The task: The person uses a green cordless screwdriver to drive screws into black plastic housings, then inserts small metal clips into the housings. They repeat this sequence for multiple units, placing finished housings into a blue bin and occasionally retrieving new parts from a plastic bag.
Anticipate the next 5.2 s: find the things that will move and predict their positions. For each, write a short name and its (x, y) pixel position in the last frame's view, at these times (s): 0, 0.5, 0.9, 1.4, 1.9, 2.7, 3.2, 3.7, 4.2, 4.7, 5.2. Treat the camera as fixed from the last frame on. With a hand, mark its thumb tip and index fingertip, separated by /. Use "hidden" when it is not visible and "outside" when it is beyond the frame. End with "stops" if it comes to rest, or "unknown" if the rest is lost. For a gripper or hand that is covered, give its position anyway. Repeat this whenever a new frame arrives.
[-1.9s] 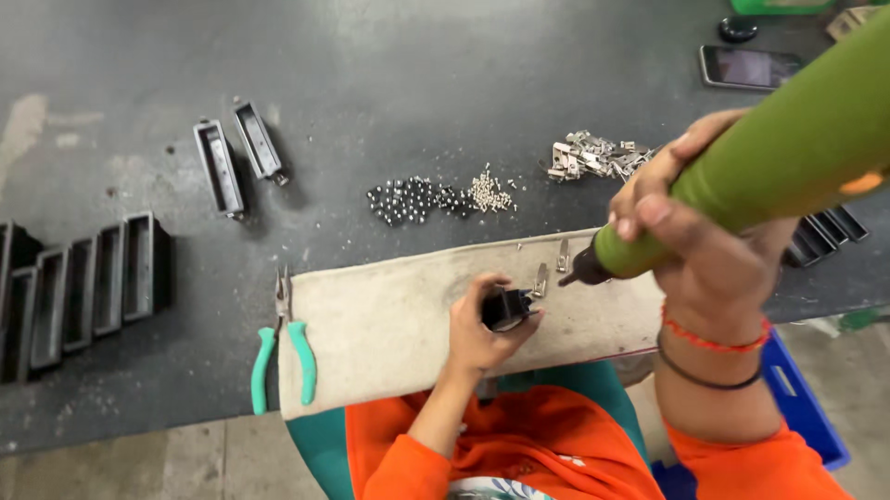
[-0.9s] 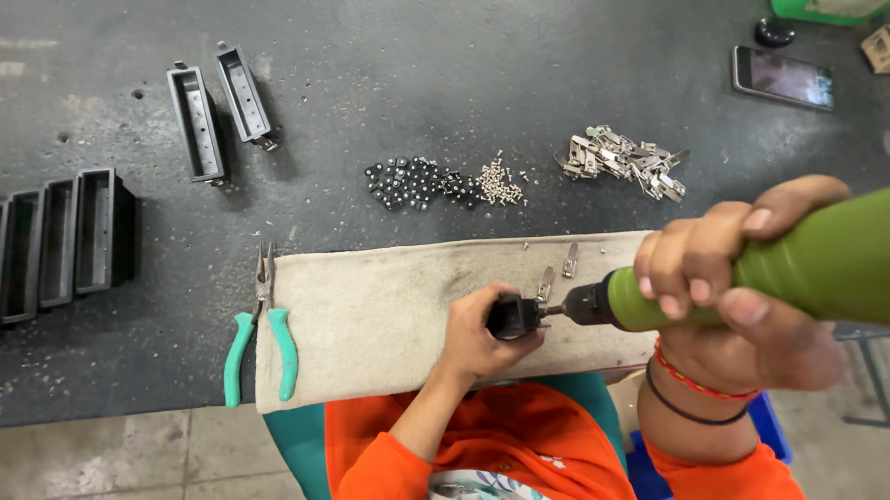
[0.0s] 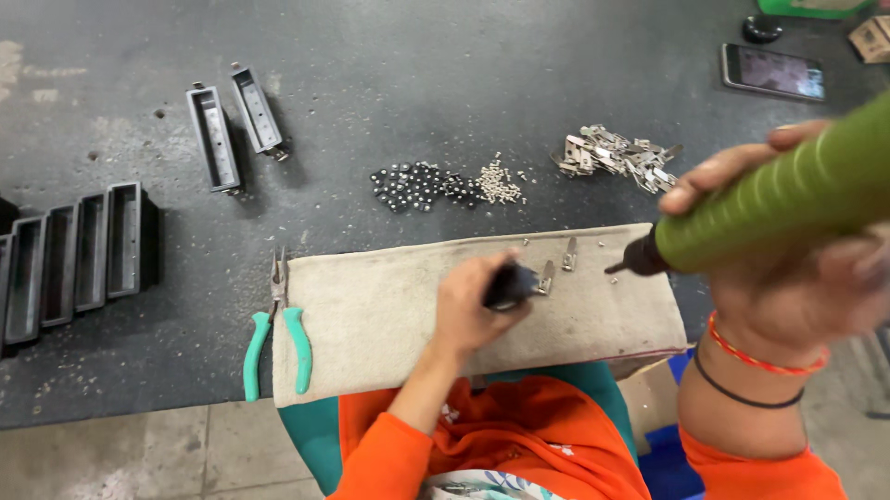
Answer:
green electric screwdriver: (772, 199) (606, 75) stops
black plastic housing: (509, 285) (500, 297) (497, 296) (499, 297) (490, 299) (496, 311) (512, 294) (505, 302) (513, 301) stops
small metal clip: hidden hidden hidden (575, 253) (508, 296) (500, 312) (520, 291) (513, 300) (519, 298) (523, 298) (524, 292)
left hand: (528, 302)/(512, 257) (524, 296)/(503, 269) (519, 298)/(499, 270) (522, 298)/(500, 270) (522, 309)/(497, 268) (520, 313)/(501, 271) (543, 288)/(525, 259) (540, 297)/(518, 266) (543, 308)/(523, 266) (550, 311)/(529, 265) (551, 310)/(528, 261)
right hand: (851, 248)/(782, 167) (611, 196)/(604, 195) (580, 152)/(590, 140) (599, 260)/(591, 251) (513, 321)/(520, 302) (505, 330)/(516, 306) (546, 198)/(545, 188) (524, 202)/(527, 195) (537, 307)/(538, 293) (539, 309)/(532, 297) (540, 317)/(529, 302)

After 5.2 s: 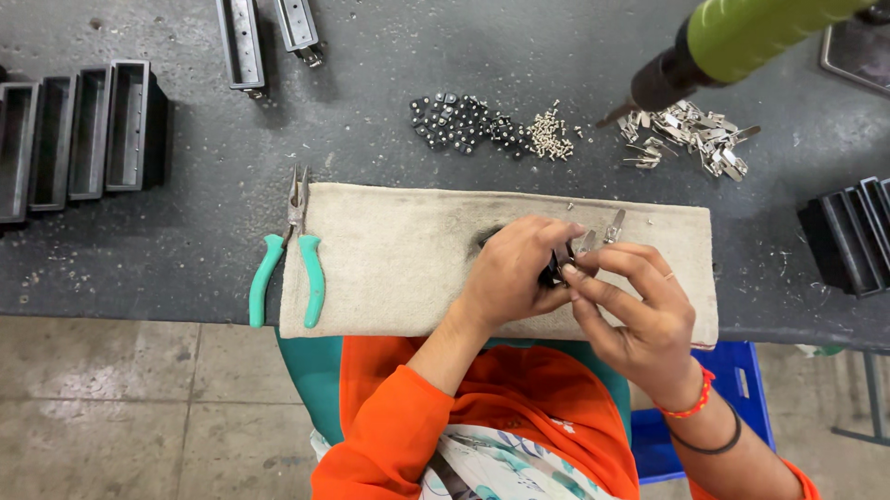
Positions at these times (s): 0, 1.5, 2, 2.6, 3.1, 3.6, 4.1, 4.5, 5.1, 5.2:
green electric screwdriver: (737, 39) (781, 292) (774, 302) (752, 347) (771, 243) outside outside outside (797, 211) (792, 208)
black plastic housing: (552, 267) (555, 264) (559, 267) (534, 255) (556, 262) (543, 306) (538, 237) (527, 242) stops
small metal clip: (563, 258) (567, 257) (573, 264) (582, 279) (572, 259) (548, 319) hidden hidden hidden hidden
left hand: (587, 282)/(576, 225) (594, 274)/(577, 224) (597, 277)/(582, 228) (605, 270)/(589, 243) (598, 268)/(578, 223) (597, 321)/(560, 268) (570, 244)/(551, 193) (562, 239)/(532, 208) (563, 248)/(532, 209) (566, 248)/(534, 209)
right hand: (577, 288)/(570, 270) (849, 300)/(841, 266) (833, 321)/(839, 273) (853, 404)/(844, 415) (864, 278)/(824, 263) (602, 284)/(570, 270) (598, 242)/(615, 220) (840, 21)/outside (760, 243)/(718, 201) (752, 238)/(715, 197)

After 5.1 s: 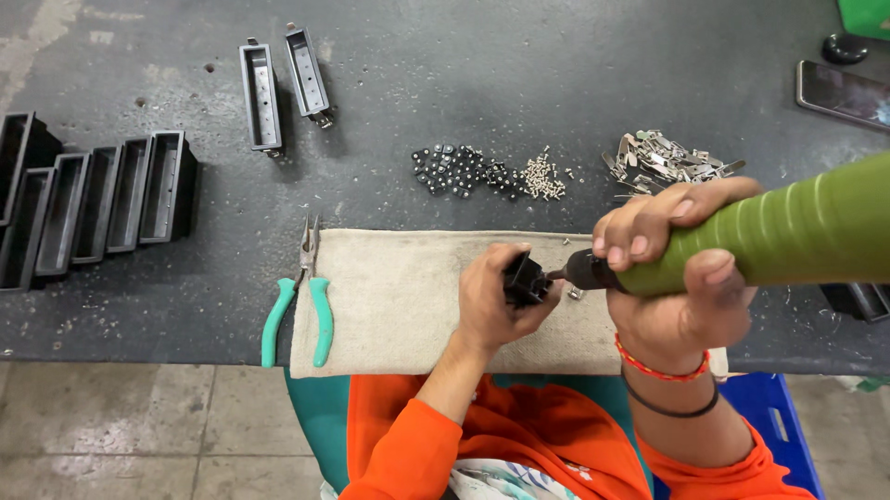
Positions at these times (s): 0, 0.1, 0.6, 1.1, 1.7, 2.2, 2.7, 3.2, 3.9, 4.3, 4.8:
green electric screwdriver: (758, 236) (754, 234) (746, 226) (813, 89) stops
small metal clip: hidden hidden hidden hidden hidden hidden hidden (550, 280) (526, 280) (521, 290) (537, 281)
left hand: (558, 282)/(525, 246) (561, 282)/(526, 246) (563, 284)/(529, 245) (558, 280)/(521, 247) (557, 281)/(519, 247) (557, 281)/(520, 246) (556, 281)/(518, 248) (552, 287)/(522, 248) (548, 293)/(508, 245) (552, 288)/(523, 254) (567, 285)/(544, 248)
right hand: (723, 265)/(687, 230) (714, 261)/(684, 226) (665, 240)/(664, 216) (639, 145)/(620, 145) (627, 197)/(636, 181) (665, 179)/(678, 169) (644, 188)/(659, 157) (555, 302)/(568, 273) (539, 305)/(547, 280) (554, 305)/(556, 281) (570, 176)/(567, 168)

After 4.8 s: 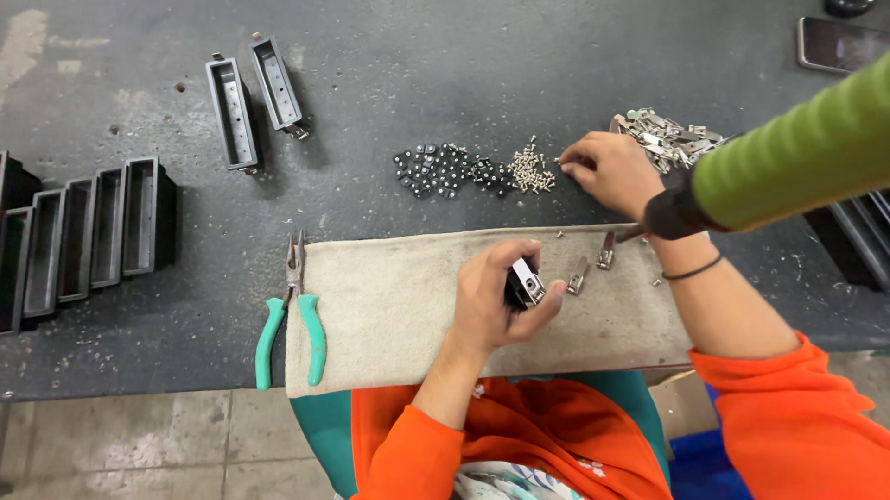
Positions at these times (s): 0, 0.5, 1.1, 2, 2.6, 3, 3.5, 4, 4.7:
green electric screwdriver: (786, 160) (786, 160) (786, 160) (786, 160) (740, 248) (719, 250) (711, 261) (707, 308) (687, 226)
small metal clip: (528, 281) (532, 284) (537, 283) (543, 274) (544, 274) (545, 273) (552, 276) (559, 288) (552, 276)
left hand: (561, 282)/(533, 247) (564, 287)/(535, 246) (570, 291)/(543, 243) (575, 280)/(545, 240) (576, 279)/(546, 238) (578, 281)/(547, 238) (581, 283)/(552, 241) (588, 293)/(558, 252) (582, 281)/(550, 235)
right hand: (560, 164)/(557, 155) (565, 174)/(563, 168) (556, 292)/(550, 275) (597, 303)/(592, 284) (751, 255)/(764, 232) (738, 253)/(745, 240) (773, 266)/(770, 267) (824, 335)/(822, 354) (731, 225)/(730, 228)

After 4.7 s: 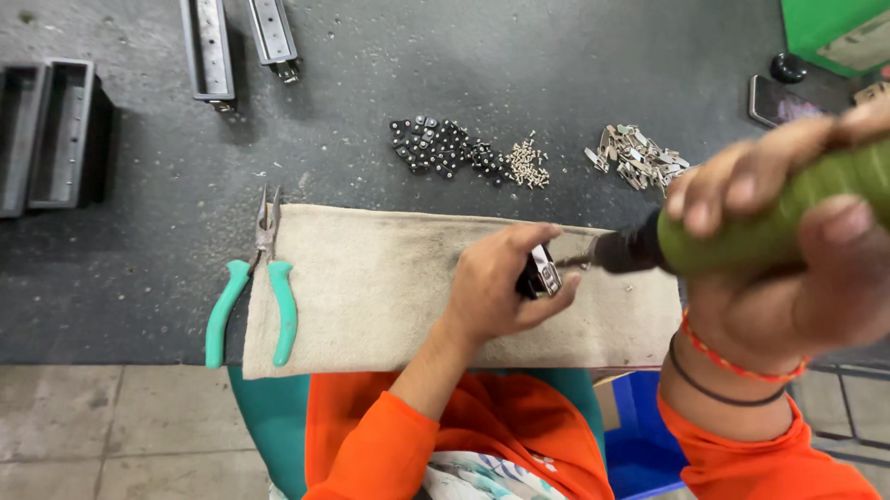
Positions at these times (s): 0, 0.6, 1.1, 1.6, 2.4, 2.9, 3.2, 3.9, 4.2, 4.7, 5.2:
green electric screwdriver: (765, 222) outside outside outside outside outside outside (758, 228) (728, 233) (694, 232) (707, 240)
black plastic housing: (535, 274) (580, 296) (313, 37) outside (179, 38) stops
black plastic housing: hidden hidden hidden hidden (636, 281) (511, 285) (518, 277) stops
small metal clip: (547, 269) (592, 271) hidden hidden hidden hidden hidden hidden hidden hidden hidden
left hand: (574, 278)/(553, 228) (587, 301)/(579, 241) (344, 71)/outside outside (498, 327)/(479, 215) (501, 341)/(502, 225) (501, 200)/(493, 169) (484, 202)/(476, 192) (493, 202)/(484, 189) (496, 211)/(491, 198) (497, 196)/(501, 185)
right hand: (761, 233)/(756, 236) (594, 307)/(603, 293) (635, 261)/(639, 252) (611, 274)/(614, 269) (639, 281)/(622, 273) (672, 267)/(648, 234) outside/(886, 20) (662, 241)/(680, 224) (650, 249)/(666, 232) (641, 250)/(663, 232) (639, 252)/(664, 232)

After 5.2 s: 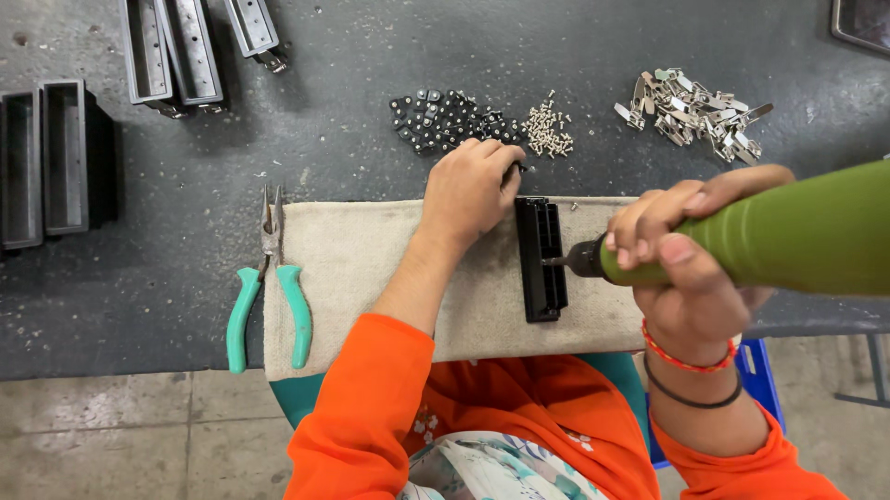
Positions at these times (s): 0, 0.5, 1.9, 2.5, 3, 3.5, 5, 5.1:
green electric screwdriver: (758, 236) (772, 192) (800, 232) (793, 230) (788, 230) (776, 231) (767, 199) (770, 199)
small black square nut: (519, 167) hidden (556, 254) stops
left hand: (515, 169)/(518, 156) (520, 159)/(522, 145) (540, 267)/(549, 250) (546, 263)/(550, 249) (545, 273)/(551, 260) (546, 274)/(549, 263) (569, 305)/(529, 238) (569, 305)/(528, 238)
right hand: (677, 234)/(708, 208) (647, 216)/(680, 195) (723, 232)/(752, 212) (711, 224)/(740, 207) (705, 222)/(734, 206) (694, 226)/(725, 206) (693, 202)/(719, 184) (697, 202)/(725, 182)

